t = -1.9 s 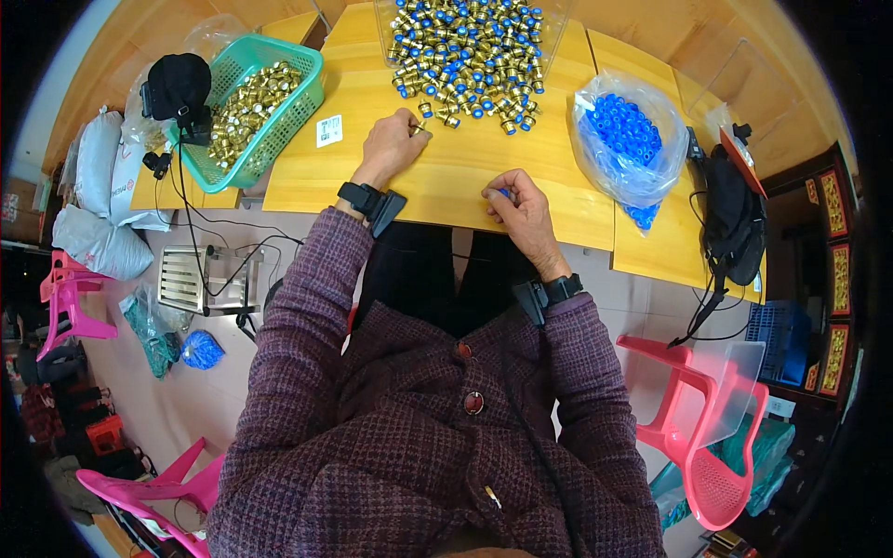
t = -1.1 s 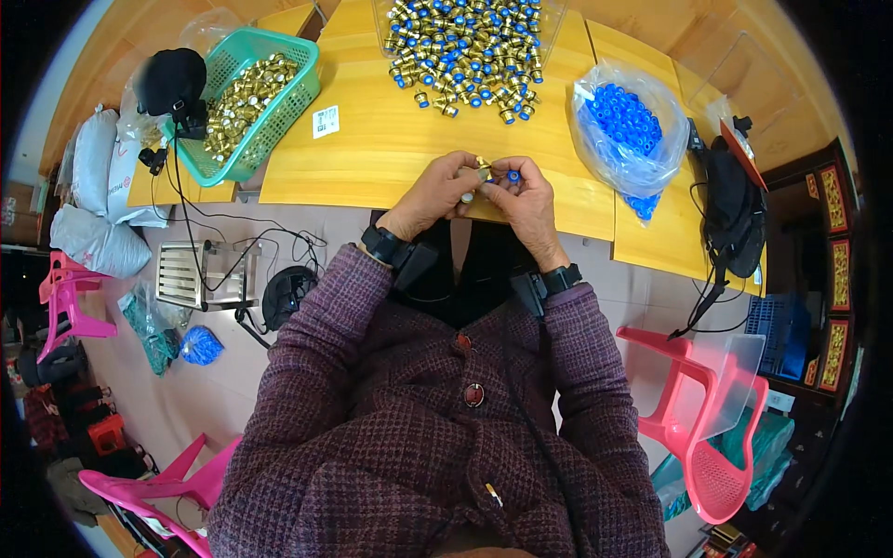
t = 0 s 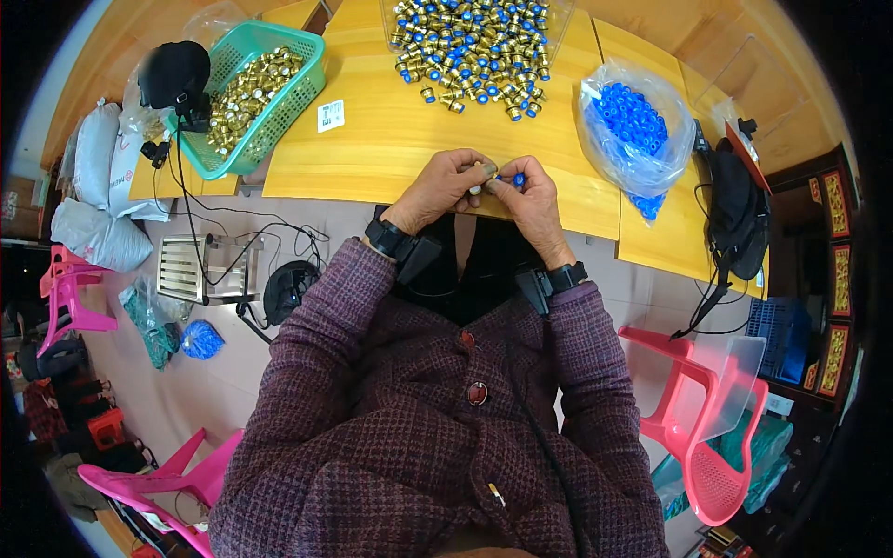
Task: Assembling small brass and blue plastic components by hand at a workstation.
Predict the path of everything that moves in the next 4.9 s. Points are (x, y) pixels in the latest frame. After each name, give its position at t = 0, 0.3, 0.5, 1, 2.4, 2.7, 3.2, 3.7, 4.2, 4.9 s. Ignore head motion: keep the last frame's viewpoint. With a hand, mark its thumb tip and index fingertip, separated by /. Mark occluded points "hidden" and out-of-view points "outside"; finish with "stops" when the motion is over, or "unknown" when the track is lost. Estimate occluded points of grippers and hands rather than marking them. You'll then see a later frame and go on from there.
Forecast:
brass valve fitting: (488, 170) (488, 170) (488, 169) (473, 158) hidden hidden hidden hidden hidden hidden
brass valve fitting: (428, 95) (428, 95) (428, 95) (428, 95) (432, 114) (446, 131) (492, 164) (492, 169) (492, 169) (464, 137)
right hand: (490, 184)/(502, 176) (490, 183)/(503, 176) (490, 184)/(502, 178) (503, 173)/(509, 173) (502, 173)/(500, 166) (499, 175)/(501, 166) (504, 171)/(507, 162) (499, 177)/(507, 169) (497, 178)/(506, 172) (514, 170)/(510, 168)

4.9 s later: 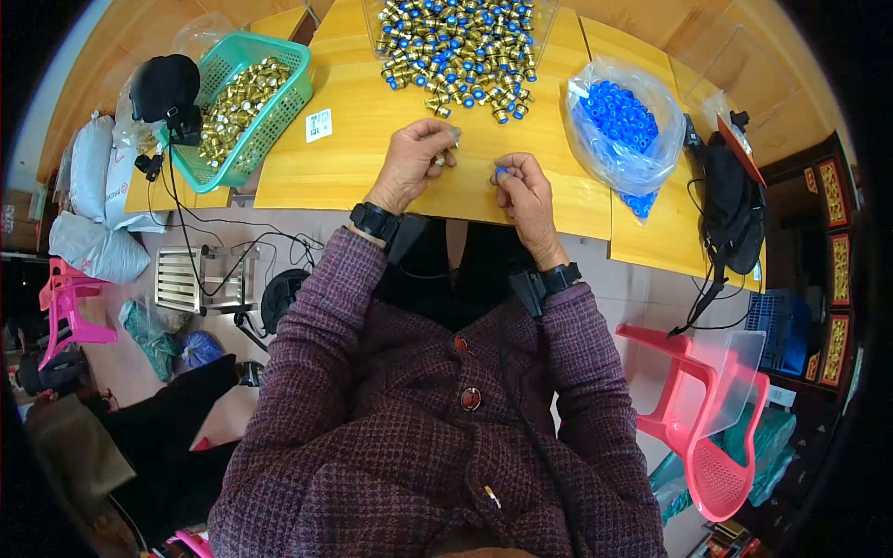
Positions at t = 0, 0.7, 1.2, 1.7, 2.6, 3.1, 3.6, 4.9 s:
brass valve fitting: (440, 110) (442, 114) (469, 145) (481, 164) (486, 170) (487, 170) (487, 170) (478, 154)
left hand: (454, 134)/(457, 132) (446, 121)/(435, 111) (469, 156)/(468, 142) (481, 175)/(484, 157) (478, 177)/(489, 168) (481, 177)/(490, 170) (482, 176)/(487, 169) (474, 160)/(481, 159)
right hand: (502, 173)/(498, 171) (505, 174)/(494, 170) (496, 171)/(494, 164) (490, 174)/(494, 163) (495, 176)/(500, 166) (493, 176)/(500, 167) (491, 177)/(499, 170) (591, 103)/(585, 109)

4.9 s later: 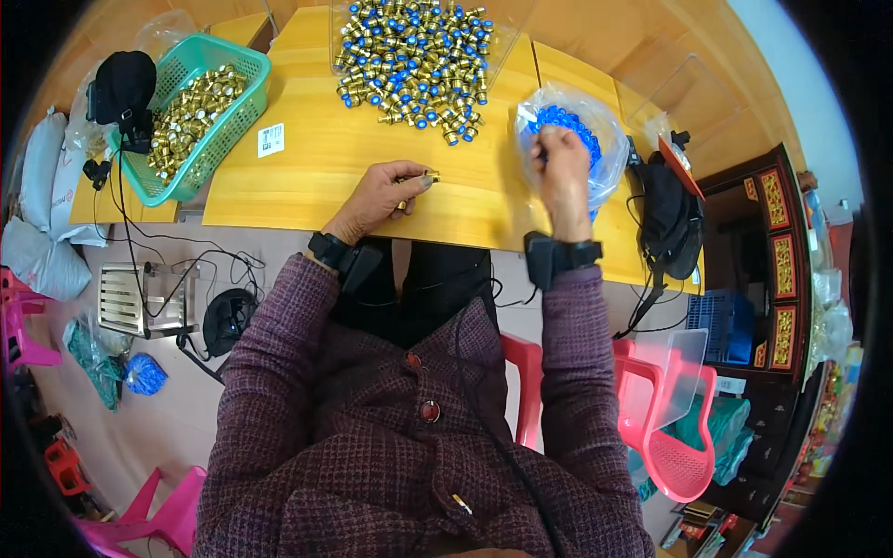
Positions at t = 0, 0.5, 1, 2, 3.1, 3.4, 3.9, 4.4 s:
brass valve fitting: (431, 176) (431, 174) (399, 159) hidden hidden hidden hidden hidden
left hand: (427, 181)/(432, 180) (428, 178)/(431, 178) (393, 155)/(403, 161) (293, 108)/(313, 105) (378, 152)/(390, 148) (384, 149)/(396, 147) (412, 157)/(414, 157) (409, 166)/(411, 164)
right hand: (542, 129)/(536, 134) (585, 116)/(576, 116) (488, 184)/(485, 182) (480, 191)/(479, 190) (486, 186)/(484, 184) (493, 182)/(491, 180) stops

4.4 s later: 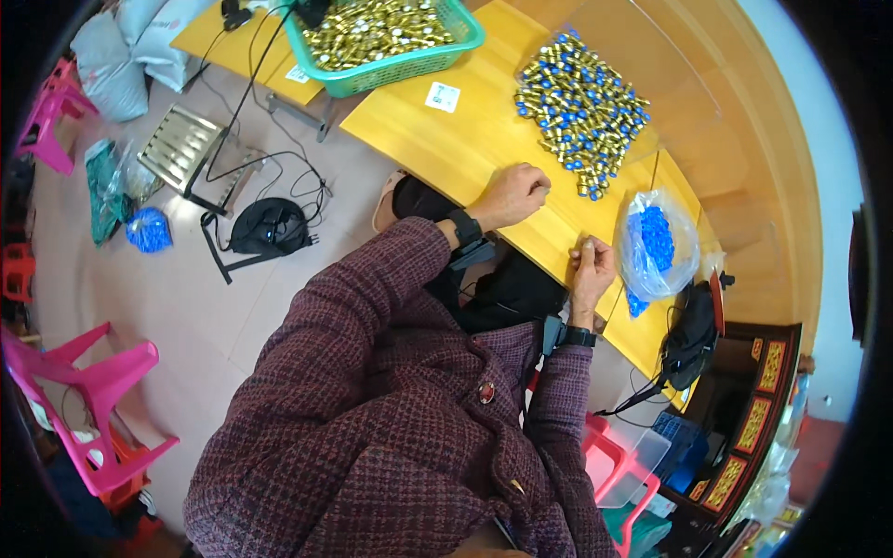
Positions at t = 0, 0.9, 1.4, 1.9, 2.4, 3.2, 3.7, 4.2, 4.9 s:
handful of blue-capped brass fittings: hidden hidden hidden hidden hidden (580, 158) (577, 184) (575, 201) (571, 194)
left hand: (544, 191)/(544, 190) (535, 190)/(538, 184) (534, 175)/(536, 168) (550, 153)/(553, 141) (531, 178)/(542, 167) (571, 195)/(590, 160) (573, 206)/(585, 193) (564, 214)/(573, 202) (568, 165)/(566, 127)

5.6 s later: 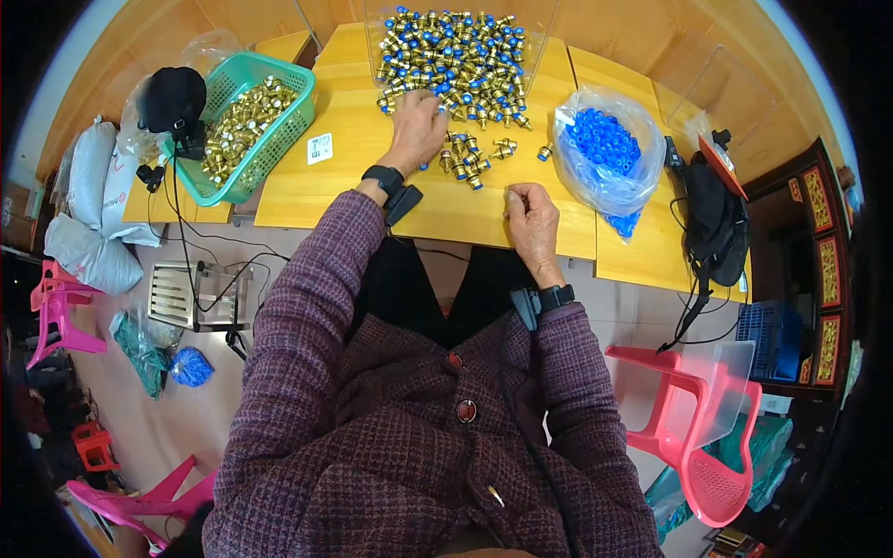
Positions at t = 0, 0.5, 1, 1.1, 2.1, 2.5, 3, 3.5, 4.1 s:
left hand: (452, 118)/(447, 105) (439, 126)/(434, 124) (434, 108)/(432, 106) (435, 106)/(432, 104) (446, 122)/(447, 114) (443, 113)/(441, 112) (436, 108)/(435, 108) (429, 108)/(429, 107) (432, 117)/(430, 120)

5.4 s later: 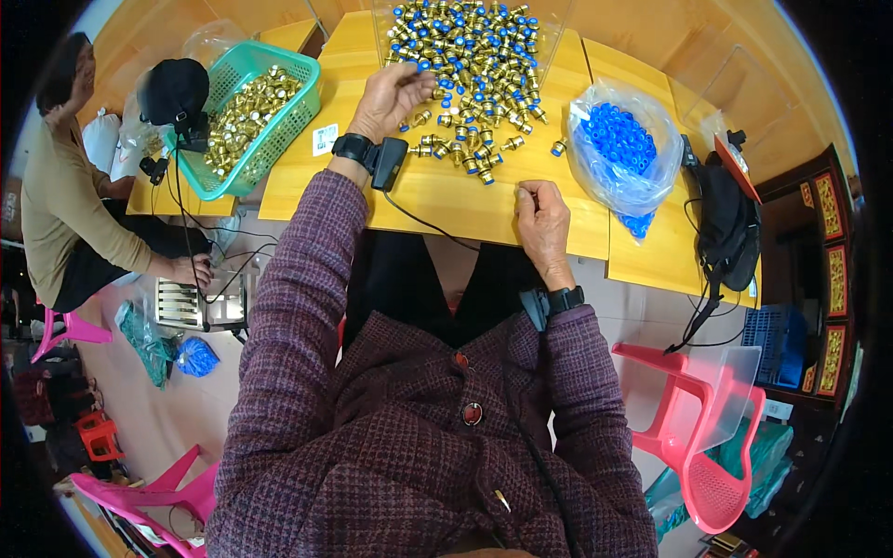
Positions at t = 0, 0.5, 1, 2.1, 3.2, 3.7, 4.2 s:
left hand: (418, 67)/(426, 74) (440, 83)/(437, 80) (441, 103)/(438, 97) (441, 111)/(433, 103) (440, 88)/(440, 89) (441, 98)/(436, 102) (435, 110)/(432, 109)

